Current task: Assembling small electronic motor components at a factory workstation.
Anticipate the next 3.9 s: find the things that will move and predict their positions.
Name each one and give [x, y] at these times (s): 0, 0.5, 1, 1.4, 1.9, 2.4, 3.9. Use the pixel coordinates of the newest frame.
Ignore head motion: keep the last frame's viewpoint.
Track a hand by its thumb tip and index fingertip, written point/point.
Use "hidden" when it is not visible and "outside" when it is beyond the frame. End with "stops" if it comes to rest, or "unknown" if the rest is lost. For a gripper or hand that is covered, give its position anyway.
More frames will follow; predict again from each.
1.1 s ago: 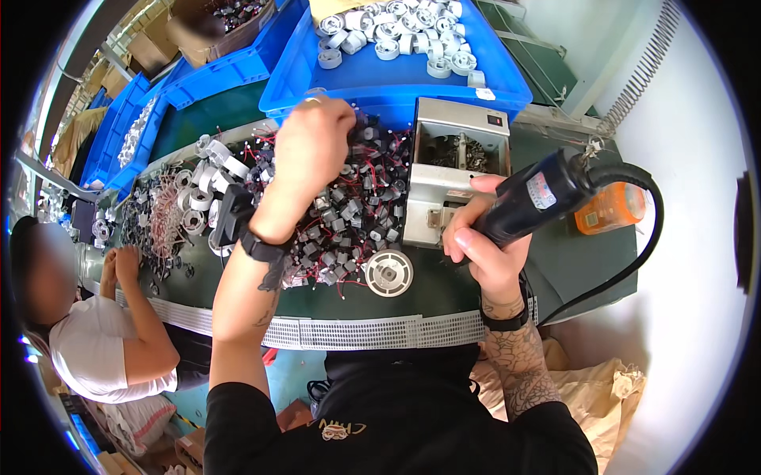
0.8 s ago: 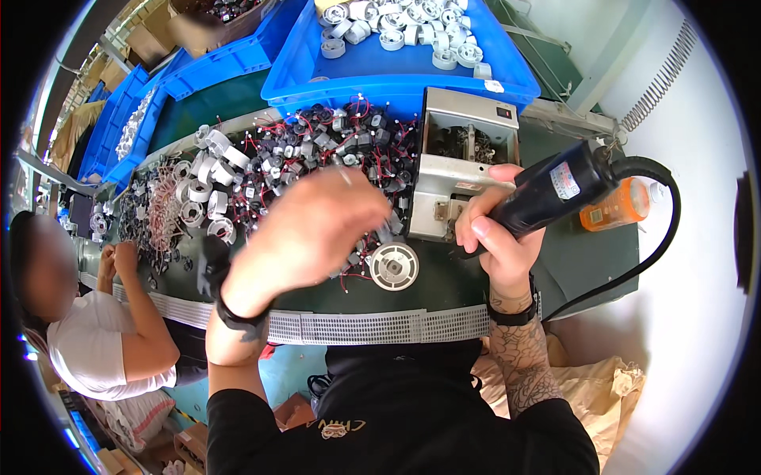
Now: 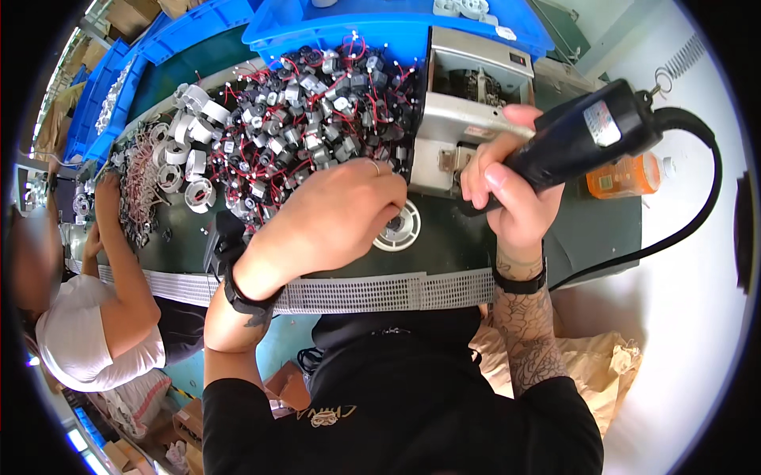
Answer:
black electric screwdriver: [571, 142] [614, 156] [585, 147] [588, 160] [553, 167] [562, 178] [538, 103]
left hand: [390, 213]/[390, 207] [400, 220]/[397, 206] [395, 221]/[390, 198] [395, 221]/[392, 198] [397, 224]/[393, 200] [396, 223]/[393, 201] [396, 237]/[369, 189]
right hand: [492, 170]/[505, 104] [537, 146]/[570, 87] [498, 155]/[532, 89] [443, 203]/[486, 77] [419, 206]/[453, 103] [418, 214]/[462, 104] [500, 139]/[481, 71]

